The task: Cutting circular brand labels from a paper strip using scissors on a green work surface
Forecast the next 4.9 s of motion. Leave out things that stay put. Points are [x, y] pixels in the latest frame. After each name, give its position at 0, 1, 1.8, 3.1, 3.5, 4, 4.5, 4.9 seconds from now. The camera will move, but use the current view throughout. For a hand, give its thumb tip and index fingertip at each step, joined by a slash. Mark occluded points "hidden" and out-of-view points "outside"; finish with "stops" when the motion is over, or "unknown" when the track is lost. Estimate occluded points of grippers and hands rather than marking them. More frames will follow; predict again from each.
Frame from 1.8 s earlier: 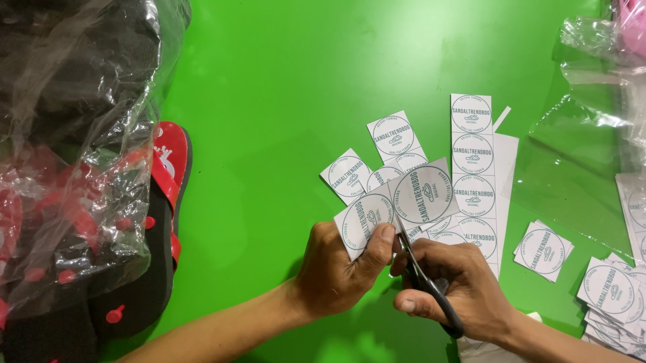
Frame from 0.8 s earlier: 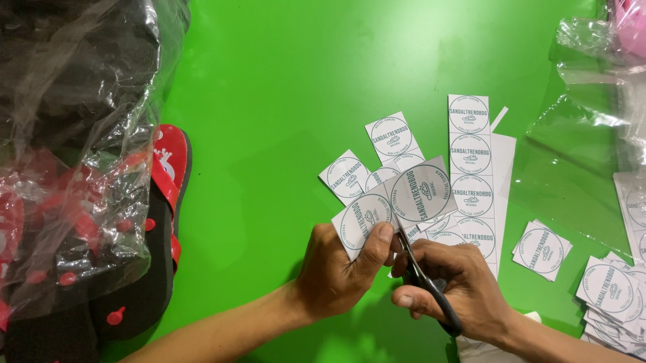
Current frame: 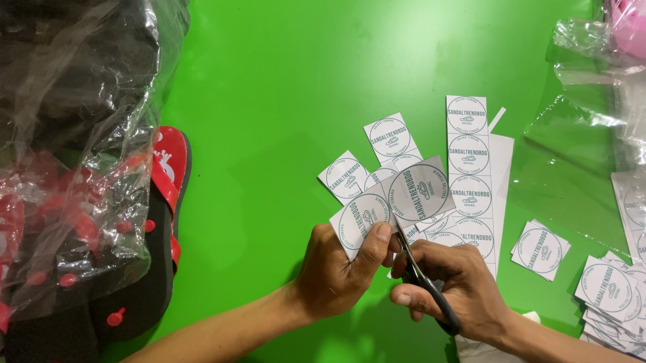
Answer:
left hand: [382, 229]/[386, 254] [376, 213]/[375, 248] [379, 219]/[377, 245] [385, 224]/[378, 253] [379, 219]/[369, 242] [378, 215]/[365, 240] [377, 215]/[366, 240] [382, 219]/[369, 243]
right hand: [395, 299]/[397, 285] [391, 291]/[402, 279] stops

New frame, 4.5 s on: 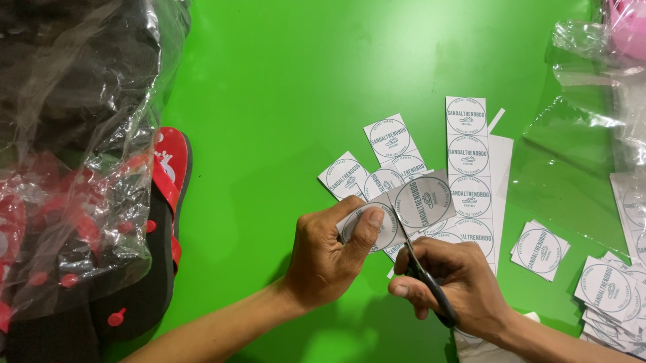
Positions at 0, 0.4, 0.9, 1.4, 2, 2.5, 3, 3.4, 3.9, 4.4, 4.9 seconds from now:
black-handled scissors: [423, 272] [424, 272] [424, 272] [424, 272] [425, 272] [424, 271] [425, 271] [423, 266] [451, 245] [475, 199] [412, 231]
short paper label strip: [395, 212] [398, 216] [400, 221] [400, 221] [400, 221] [400, 222] [391, 228] [384, 227] [388, 232] [417, 205] hidden
long paper label strip: [349, 184] [349, 184] [349, 184] [349, 184] [349, 184] [349, 184] [349, 184] [349, 184] [349, 184] [349, 184] [415, 269]
left hand: [377, 215]/[366, 240] [382, 219]/[369, 243] [385, 223]/[372, 247] [385, 224]/[380, 244] [385, 224]/[379, 244] [387, 226]/[377, 247] [386, 223]/[375, 247] [385, 216]/[375, 242] [394, 226]/[384, 243] [363, 212]/[330, 155] [364, 227]/[341, 177]
right hand: [392, 286]/[402, 284] [395, 288]/[402, 281] [396, 288]/[400, 277] [394, 285]/[401, 280] [394, 285]/[401, 285] [395, 285]/[405, 283] [395, 281]/[401, 283] [391, 273]/[402, 280] [412, 256]/[415, 232] [447, 200]/[464, 170] [409, 242]/[407, 208]

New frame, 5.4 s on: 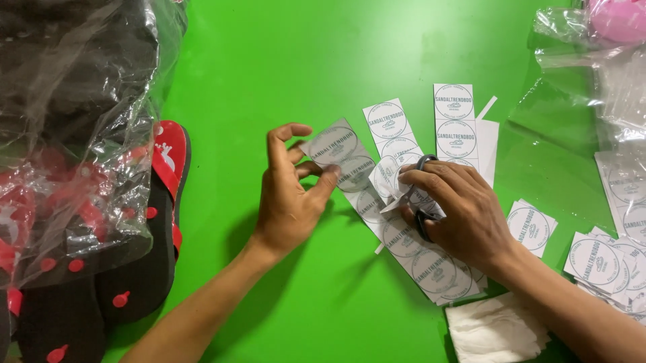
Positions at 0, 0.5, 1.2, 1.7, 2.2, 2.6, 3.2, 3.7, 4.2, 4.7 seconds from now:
black-handled scissors: [414, 200] [452, 205] [472, 181] [414, 252] [416, 249] stops
long paper label strip: [384, 214] [309, 200] [357, 198] [326, 183] [338, 187] [340, 188] [348, 190] stops
left hand: [340, 170]/[309, 140] [322, 147]/[327, 143] [359, 178]/[348, 192] [332, 172]/[323, 182] [346, 185]/[338, 193] [348, 189]/[341, 195] stops
right hand: [403, 206]/[404, 178] [411, 210]/[422, 172] [435, 195]/[442, 178] [392, 281]/[390, 255] [395, 279]/[395, 253] [394, 280]/[394, 252] [398, 279]/[395, 252] [399, 280]/[395, 253] stops

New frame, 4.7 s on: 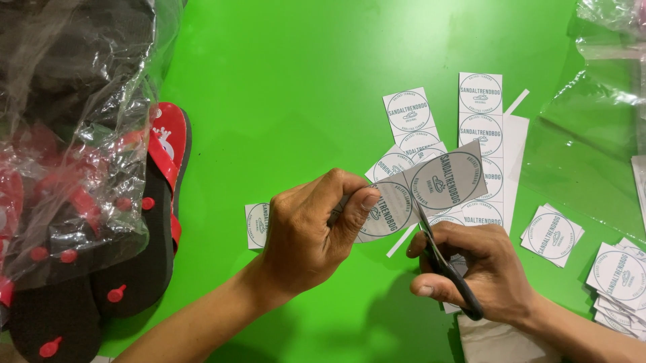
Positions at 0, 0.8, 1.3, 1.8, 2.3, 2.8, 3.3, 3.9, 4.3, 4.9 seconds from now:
long paper label strip: [376, 202] [376, 201] [375, 201] [376, 202] [376, 204] [377, 206] [379, 211] [379, 211] [382, 215] [382, 217]
left hand: [370, 198]/[362, 201] [370, 196]/[362, 202] [372, 196]/[361, 202] [369, 195]/[360, 201] [374, 199]/[362, 205] [374, 199]/[365, 205] [379, 204]/[370, 207] [379, 202]/[369, 208] [383, 206]/[371, 211] [385, 208]/[376, 213]

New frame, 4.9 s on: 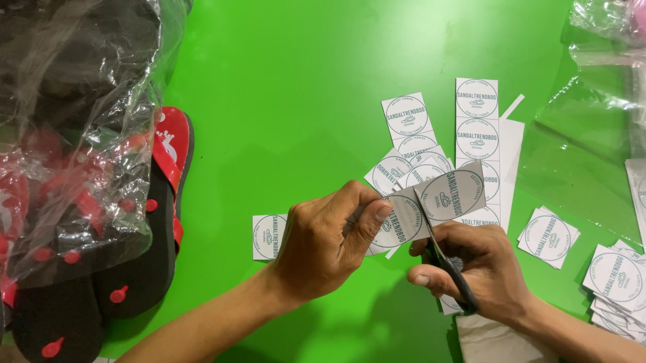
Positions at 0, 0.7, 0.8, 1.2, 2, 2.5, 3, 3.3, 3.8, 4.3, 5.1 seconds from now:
black-handled scissors: [440, 257] [441, 257] [442, 257] [442, 256] [443, 256] [443, 257] [441, 250] [435, 241] [448, 229] [474, 214] [432, 265]
long paper label strip: [381, 218] [382, 218] [381, 218] [382, 220] [382, 221] [382, 221] [355, 226] [340, 222] [344, 231] [358, 204] [375, 214]
left hand: [383, 208]/[374, 213] [385, 210]/[376, 215] [386, 210]/[377, 215] [388, 211]/[378, 214] [388, 211]/[379, 216] [388, 211]/[379, 214] [386, 208]/[376, 211] [382, 198]/[369, 206] [395, 212]/[381, 216] [366, 190]/[355, 197] [370, 200]/[359, 209]
right hand: [414, 276]/[417, 259] [412, 275]/[417, 260] [414, 275]/[417, 260] [414, 274]/[417, 258] [415, 273]/[415, 257] [414, 271]/[416, 260] [412, 266]/[418, 266] [407, 256]/[413, 262] [417, 244]/[423, 238] [443, 226]/[435, 213] [411, 300]/[411, 272]

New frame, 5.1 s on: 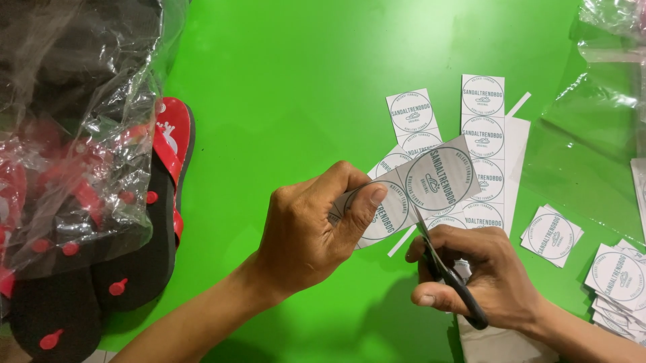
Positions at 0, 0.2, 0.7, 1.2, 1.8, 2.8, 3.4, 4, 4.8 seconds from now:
long paper label strip: [382, 209] [382, 210] [383, 209] [384, 208] [384, 208] [386, 213] [390, 216] [392, 220] [395, 222]
left hand: [377, 195]/[364, 204] [378, 195]/[365, 202] [379, 197]/[366, 203] [379, 195]/[364, 204] [379, 195]/[364, 204] [385, 201]/[374, 205] [391, 207]/[381, 210] [393, 210]/[383, 212] [396, 213]/[387, 215]
right hand: [415, 297]/[415, 268] [417, 297]/[416, 268] [418, 293]/[418, 268] [416, 292]/[420, 270] [413, 286]/[419, 273] [413, 286]/[419, 269] [414, 285]/[420, 270] stops

